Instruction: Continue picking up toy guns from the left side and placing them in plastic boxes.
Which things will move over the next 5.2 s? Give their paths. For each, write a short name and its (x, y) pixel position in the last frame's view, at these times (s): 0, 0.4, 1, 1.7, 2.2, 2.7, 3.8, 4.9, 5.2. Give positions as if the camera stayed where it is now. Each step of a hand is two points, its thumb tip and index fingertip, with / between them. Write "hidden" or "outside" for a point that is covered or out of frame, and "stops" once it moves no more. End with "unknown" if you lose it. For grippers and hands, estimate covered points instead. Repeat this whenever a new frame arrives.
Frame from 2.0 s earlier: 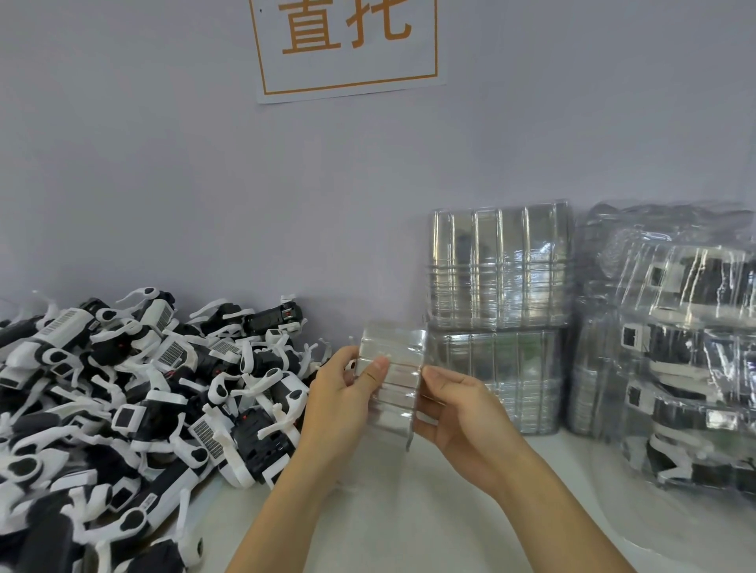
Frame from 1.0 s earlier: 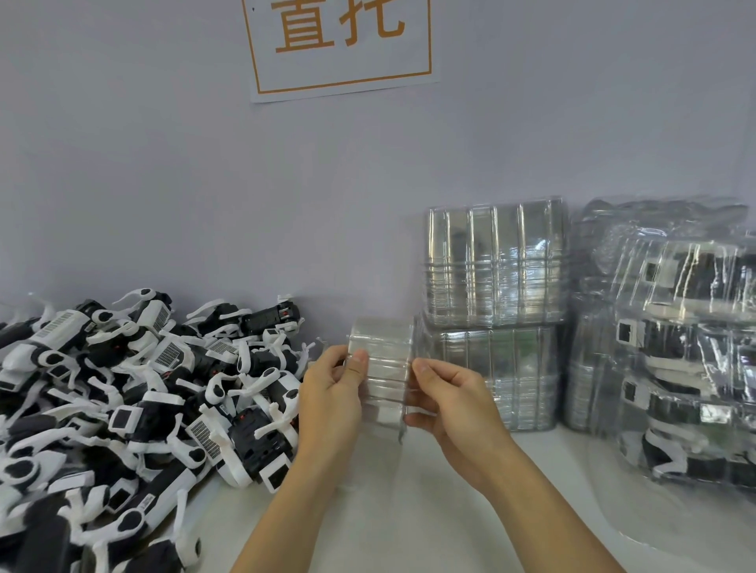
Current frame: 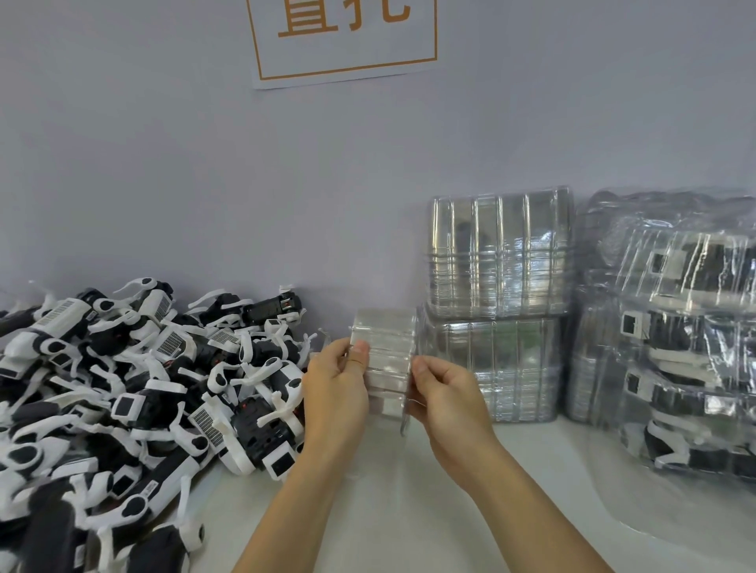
nested stack of clear plastic trays: (383, 366) (384, 366) (327, 331) (379, 347) (389, 382) hidden (385, 395) stops
clear plastic blister tray: hidden hidden (423, 339) (507, 255) (451, 284) (386, 291) (389, 291) (393, 298) (407, 295)
left hand: (359, 339)/(378, 349) (360, 337)/(375, 343) (285, 309)/(309, 337) (346, 368)/(363, 335) (359, 370)/(365, 344) (415, 281)/(404, 267) (421, 297)/(389, 260) (439, 323)/(392, 256) (455, 332)/(410, 261)
right hand: (412, 363)/(387, 365) (408, 366)/(389, 355) (482, 332)/(467, 319) (600, 231)/(580, 210) (514, 253)/(493, 239) (418, 288)/(405, 266) (423, 307)/(404, 293) (424, 314)/(413, 296) (426, 318)/(423, 298)

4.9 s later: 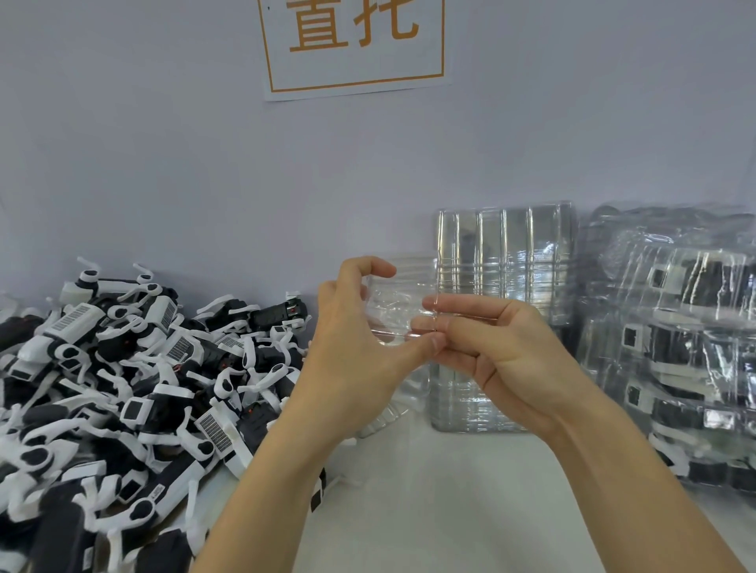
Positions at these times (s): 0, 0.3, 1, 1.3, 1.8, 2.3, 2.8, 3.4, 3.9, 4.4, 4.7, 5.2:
clear plastic blister tray: (402, 310) (414, 307) (413, 307) (411, 309) (410, 311) (407, 311) (423, 321) (458, 309) (489, 296) (456, 315) (445, 323) (438, 342)
clear plastic blister tray: hidden hidden hidden hidden hidden hidden hidden (282, 267) (375, 303) (346, 344) stops
left hand: (446, 335)/(401, 269) (460, 344)/(418, 275) (463, 344)/(416, 271) (449, 331)/(418, 268) (447, 332)/(418, 270) (443, 329)/(417, 271) (452, 348)/(431, 280) (274, 274)/(238, 226) (370, 296)/(356, 262) (353, 292)/(369, 314) (335, 294)/(349, 317) (353, 319)/(374, 332)
right hand: (431, 325)/(421, 308) (432, 330)/(430, 310) (444, 328)/(427, 306) (450, 328)/(427, 305) (446, 330)/(425, 310) (443, 335)/(425, 315) (426, 333)/(421, 323) (522, 306)/(521, 300) (583, 270)/(572, 273) (533, 301)/(535, 299) (526, 327)/(515, 310) (510, 277)/(495, 274)

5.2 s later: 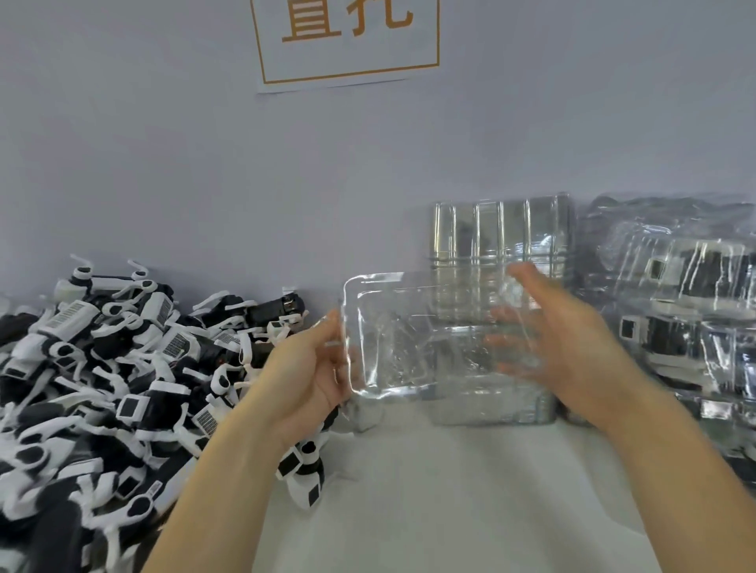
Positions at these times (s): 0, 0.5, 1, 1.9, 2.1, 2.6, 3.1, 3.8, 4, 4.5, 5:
clear plastic blister tray: (435, 336) (456, 458) (454, 477) (448, 480) (448, 480) (448, 480) (448, 480) (444, 483) (444, 482) (446, 479) (449, 477)
black and white robot toy: (280, 434) (280, 434) (292, 404) (436, 286) (461, 302) (436, 336) (441, 363) (424, 426) (424, 425) (432, 424) (437, 425)
left hand: (349, 313)/(371, 327) (321, 343)/(311, 340) (295, 369)/(290, 358) (454, 333)/(461, 308) (389, 306)/(377, 277) (383, 333)/(395, 309) (387, 364)/(397, 348) (367, 407)/(392, 396) (362, 406)/(389, 392) (367, 406)/(377, 392) (399, 399)/(395, 401)
right hand: (507, 269)/(492, 266) (481, 388)/(485, 391) (471, 408)/(492, 394) (445, 289)/(428, 297) (484, 290)/(453, 306) (465, 317)/(441, 335) (439, 382)/(432, 364) (432, 446)/(429, 420) (428, 444)/(420, 421) (445, 433)/(417, 412) (436, 444)/(420, 419)

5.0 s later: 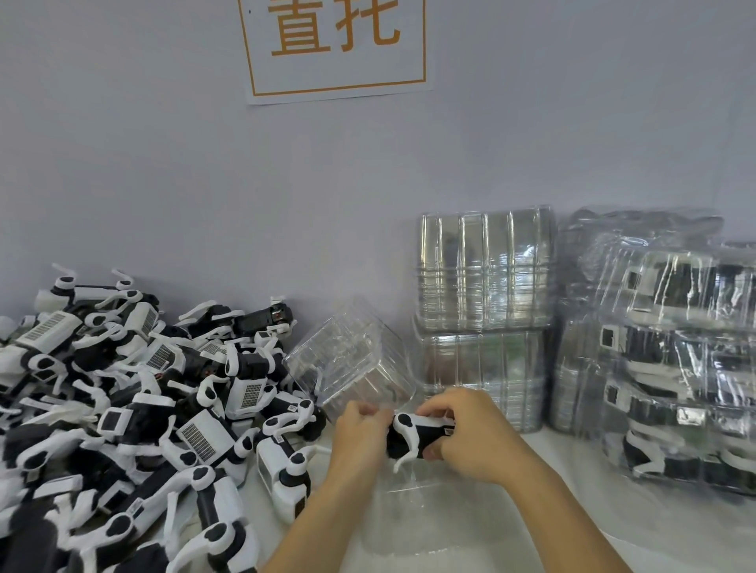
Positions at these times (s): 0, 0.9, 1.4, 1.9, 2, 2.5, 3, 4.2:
black and white robot toy: (423, 435) (421, 442) (420, 452) (408, 458) (407, 459) (430, 449) (430, 450) (437, 446)
left hand: (387, 408)/(383, 411) (379, 420)/(378, 410) (372, 443)/(377, 413) (372, 441)/(378, 411) (372, 439)/(378, 411) (366, 433)/(375, 408) (365, 432)/(375, 409) (444, 430)/(438, 407)
right hand: (423, 454)/(407, 429) (426, 457)/(408, 425) (427, 458)/(405, 426) (394, 461)/(387, 446) (395, 461)/(384, 439) (461, 434)/(454, 412) (469, 434)/(465, 426) (458, 424)/(453, 419)

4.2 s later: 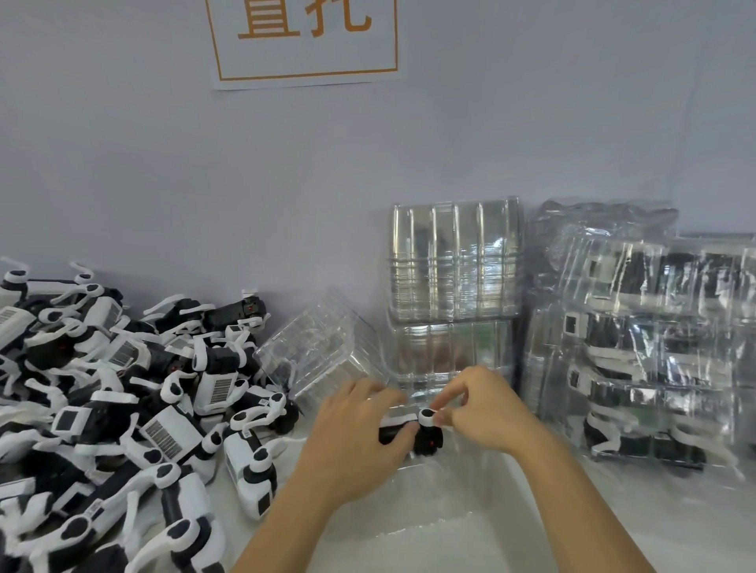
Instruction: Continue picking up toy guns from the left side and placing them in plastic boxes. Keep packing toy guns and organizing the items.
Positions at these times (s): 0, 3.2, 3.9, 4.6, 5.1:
clear plastic blister tray: (408, 467) outside outside hidden hidden
clear plastic blister tray: (304, 341) (304, 341) (326, 330) (352, 301) (398, 341)
black and white robot toy: (409, 435) outside outside hidden hidden
left hand: (414, 418)/(409, 396) (711, 349)/(711, 385) (335, 334)/(308, 346) (374, 337)/(344, 333) (371, 422)/(369, 402)
right hand: (429, 412)/(424, 407) (435, 405)/(435, 427) (436, 409)/(432, 427) (431, 396)/(412, 394) (480, 296)/(455, 305)

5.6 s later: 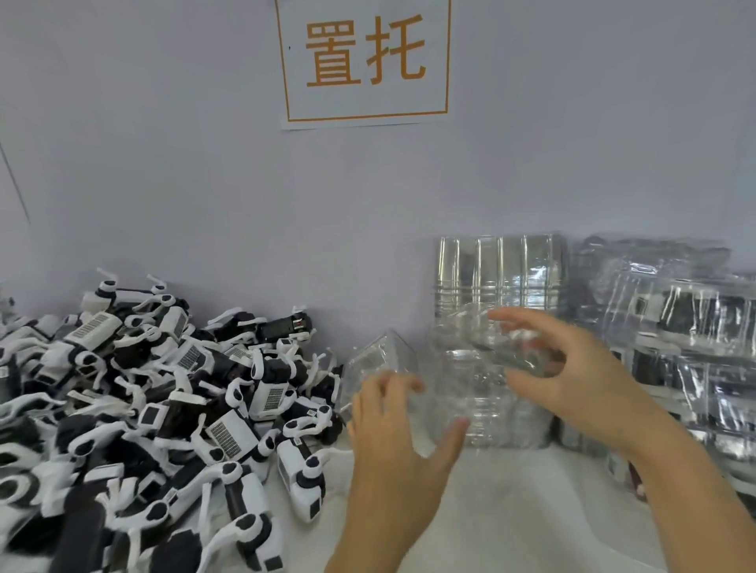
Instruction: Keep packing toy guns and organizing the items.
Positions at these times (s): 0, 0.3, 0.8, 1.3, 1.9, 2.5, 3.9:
clear plastic blister tray: (484, 372) (453, 391) (444, 385) (450, 398) (467, 507) stops
black and white robot toy: (300, 476) (300, 476) (300, 476) (300, 476) (293, 456) (284, 447) (388, 390)
left hand: (477, 426)/(441, 392) (449, 382)/(422, 340) (430, 396)/(401, 360) (409, 404)/(371, 383) (339, 461)/(326, 442) (304, 451)/(302, 443) (370, 400)/(380, 379)
right hand: (502, 376)/(486, 312) (477, 402)/(439, 336) (458, 405)/(438, 319) (493, 403)/(478, 379) (478, 462)/(459, 417) (474, 447)/(454, 428) (408, 395)/(412, 344)

